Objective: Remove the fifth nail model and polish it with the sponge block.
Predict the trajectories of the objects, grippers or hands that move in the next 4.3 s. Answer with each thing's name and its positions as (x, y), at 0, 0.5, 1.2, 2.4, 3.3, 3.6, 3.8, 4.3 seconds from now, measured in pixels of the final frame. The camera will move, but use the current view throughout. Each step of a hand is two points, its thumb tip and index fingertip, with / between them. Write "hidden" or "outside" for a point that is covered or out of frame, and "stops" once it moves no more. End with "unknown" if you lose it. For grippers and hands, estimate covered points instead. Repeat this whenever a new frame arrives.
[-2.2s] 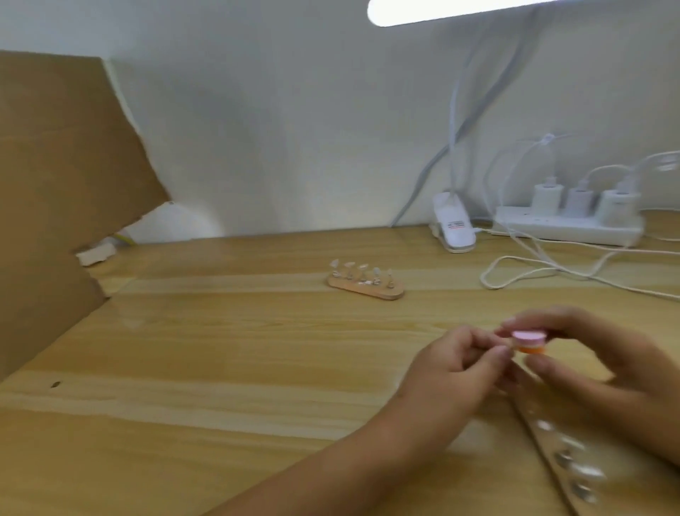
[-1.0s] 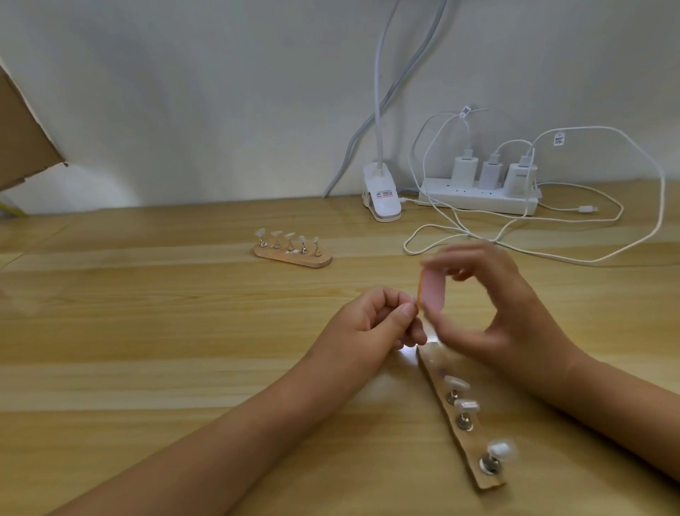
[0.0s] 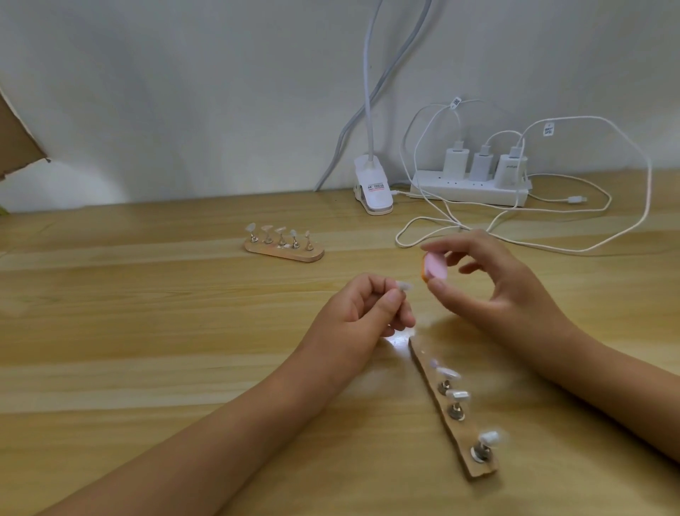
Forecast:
pink and orange sponge block: (435, 267) (427, 268) (416, 286) (428, 291) (428, 286) (430, 284) (427, 288) (433, 285)
clear nail model on metal stand: (401, 294) (394, 278) (400, 285) (411, 297) stops
left hand: (399, 294)/(407, 298) (393, 281)/(398, 277) (402, 291)/(407, 282) (413, 310)/(404, 309) stops
right hand: (422, 286)/(421, 249) (432, 275)/(415, 263) (421, 300)/(412, 272) (431, 277)/(420, 277) (436, 275)/(421, 271) (435, 278)/(420, 273) (434, 282)/(419, 276) (430, 280)/(434, 277)

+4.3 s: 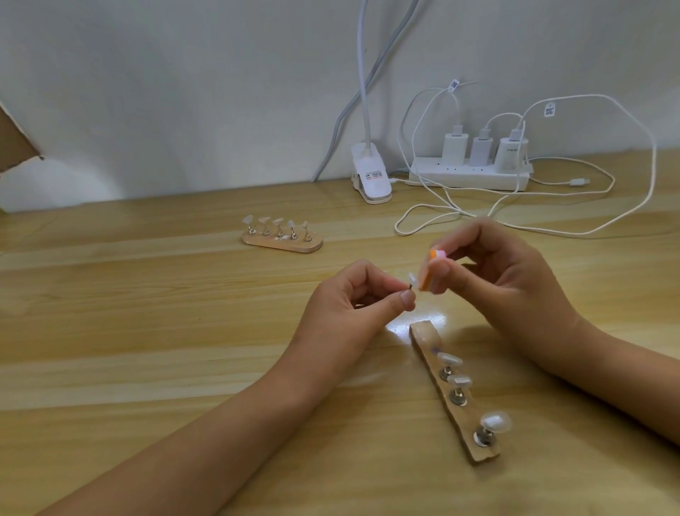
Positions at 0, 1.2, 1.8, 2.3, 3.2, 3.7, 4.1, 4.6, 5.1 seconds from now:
pink and orange sponge block: (432, 270) (431, 273) (424, 284) (429, 272) (443, 249) (452, 239) (449, 233) (460, 211) (415, 277)
clear nail model on metal stand: (412, 283) (415, 287) (412, 287) (412, 285) (442, 332) (437, 327) stops
clear nail model on metal stand: (447, 367) (447, 367) (447, 367) (447, 367) (447, 367) (447, 367) (451, 346) (380, 267) (401, 281)
left hand: (412, 295)/(404, 296) (414, 299)/(405, 300) (414, 299)/(404, 301) (412, 297)/(402, 297) (439, 338)/(442, 330) (420, 328)/(425, 323) (459, 353)/(440, 343) (402, 281)/(388, 282) (414, 290)/(413, 292)
right hand: (429, 265)/(433, 262) (430, 264)/(434, 261) (423, 273)/(431, 270) (425, 270)/(432, 266) (457, 226)/(450, 240) (467, 216)/(453, 230) (465, 214)/(446, 228) (481, 192)/(449, 192) (414, 289)/(400, 260)

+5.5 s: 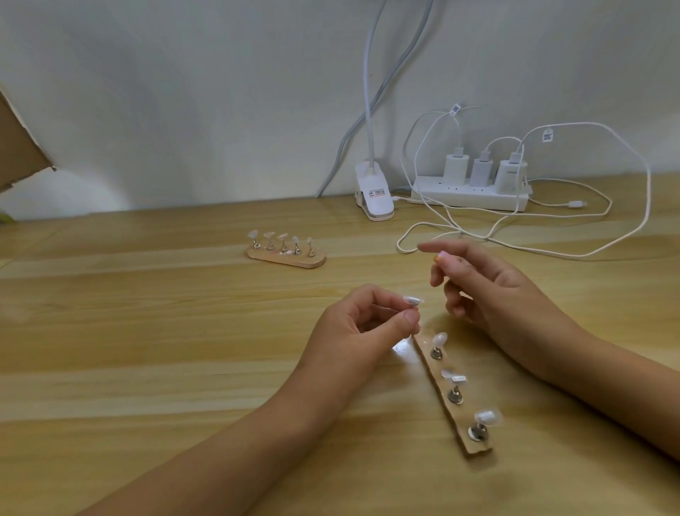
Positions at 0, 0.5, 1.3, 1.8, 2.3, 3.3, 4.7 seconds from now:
pink and orange sponge block: (440, 261) (439, 256) (435, 294) (422, 296) (422, 285) (416, 295) (416, 291)
right hand: (438, 259)/(415, 244) (452, 246)/(413, 237) (419, 311)/(439, 280) (424, 302)/(400, 268) (427, 304)/(420, 262) (411, 310)/(413, 291) (413, 313)/(416, 290)

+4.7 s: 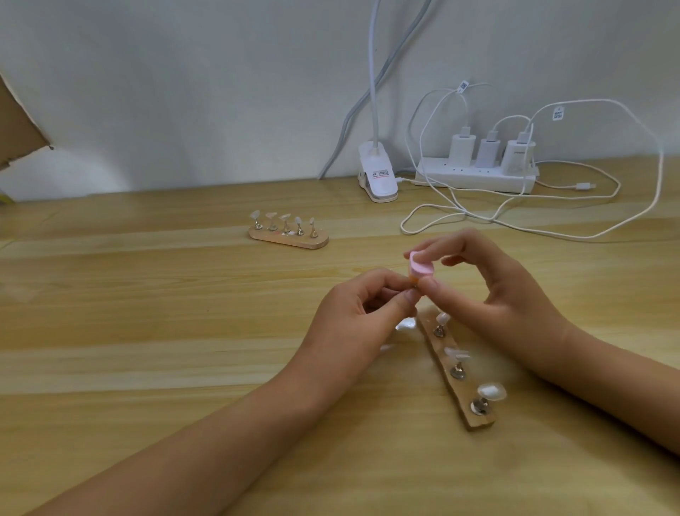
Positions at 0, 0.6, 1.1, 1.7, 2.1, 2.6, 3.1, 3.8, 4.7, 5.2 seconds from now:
pink and orange sponge block: (421, 268) (420, 270) (424, 267) (428, 266) (431, 259) (426, 264) (426, 260) (430, 254) (426, 257) (421, 263)
left hand: (420, 290)/(430, 292) (421, 290)/(432, 293) (419, 289)/(427, 293) (415, 286)/(423, 293) (416, 284)/(421, 287) (414, 286)/(421, 289) (411, 281)/(418, 284) (413, 283)/(420, 284) (415, 287)/(426, 286) (419, 288)/(431, 287)
right hand: (417, 290)/(421, 267) (419, 289)/(420, 265) (421, 284)/(422, 265) (428, 286)/(425, 264) (425, 278)/(430, 258) (425, 286)/(427, 266) (423, 276)/(427, 260) (424, 270)/(429, 257) (421, 272)/(425, 260) (415, 289)/(419, 266)

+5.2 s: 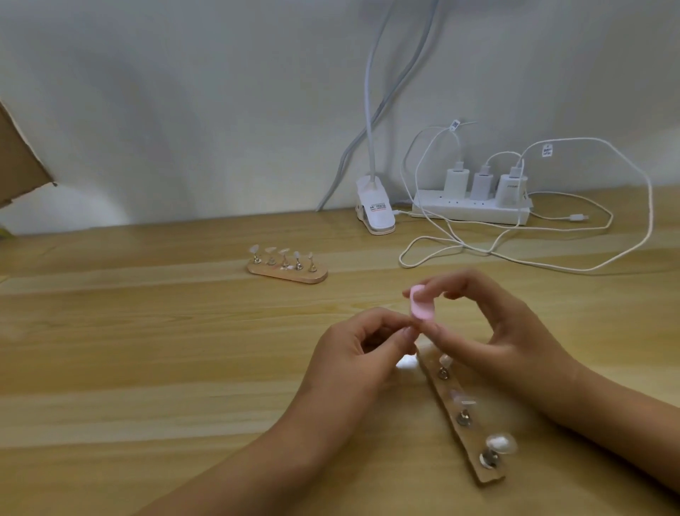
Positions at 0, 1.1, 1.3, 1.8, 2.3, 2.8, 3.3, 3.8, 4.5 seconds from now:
pink and orange sponge block: (422, 303) (421, 308) (414, 314) (421, 308) (428, 297) (428, 305) (431, 294) (431, 297) (443, 283)
clear nail model on metal stand: hidden (419, 327) (419, 327) (419, 326) (414, 320) (410, 318) stops
left hand: (420, 329)/(433, 328) (424, 332)/(434, 336) (424, 332)/(434, 337) (423, 330)/(431, 336) (419, 329)/(427, 332) (414, 325)/(419, 325) (412, 325)/(416, 324) (411, 324)/(415, 324) (409, 320)/(421, 309)
right hand: (416, 330)/(420, 306) (415, 319)/(409, 305) (411, 326)/(404, 306) (416, 317)/(410, 303) (424, 308)/(416, 299) (424, 311)/(417, 294) (423, 306)/(420, 292) (419, 316)/(413, 277) (436, 308)/(437, 257)

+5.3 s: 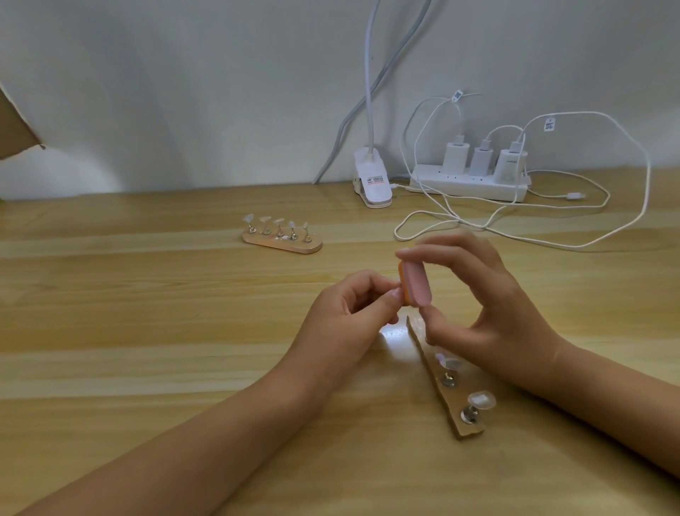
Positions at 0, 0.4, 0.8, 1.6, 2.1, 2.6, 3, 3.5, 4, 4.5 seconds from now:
pink and orange sponge block: (414, 282) (415, 280) (414, 276) (410, 279) (412, 278) (410, 271) (411, 286) (417, 266) (494, 216) (405, 263)
clear nail model on metal stand: (397, 287) (400, 284) (401, 287) (397, 285) (399, 286) (402, 289) (394, 283) (384, 272) (388, 267) (393, 276)
left hand: (404, 290)/(412, 303) (406, 293)/(414, 306) (403, 290)/(409, 305) (401, 291)/(404, 304) (402, 293)/(405, 305) (407, 292)/(410, 306) (400, 287)/(401, 301) (394, 278)/(398, 285) (390, 272)/(401, 275) (399, 278)/(403, 282)
right hand: (424, 304)/(401, 255) (427, 300)/(400, 251) (425, 299)/(400, 249) (419, 299)/(397, 251) (416, 300)/(398, 252) (417, 295)/(397, 247) (413, 309)/(395, 262) (417, 287)/(397, 247) (497, 213)/(483, 213) (411, 288)/(394, 225)

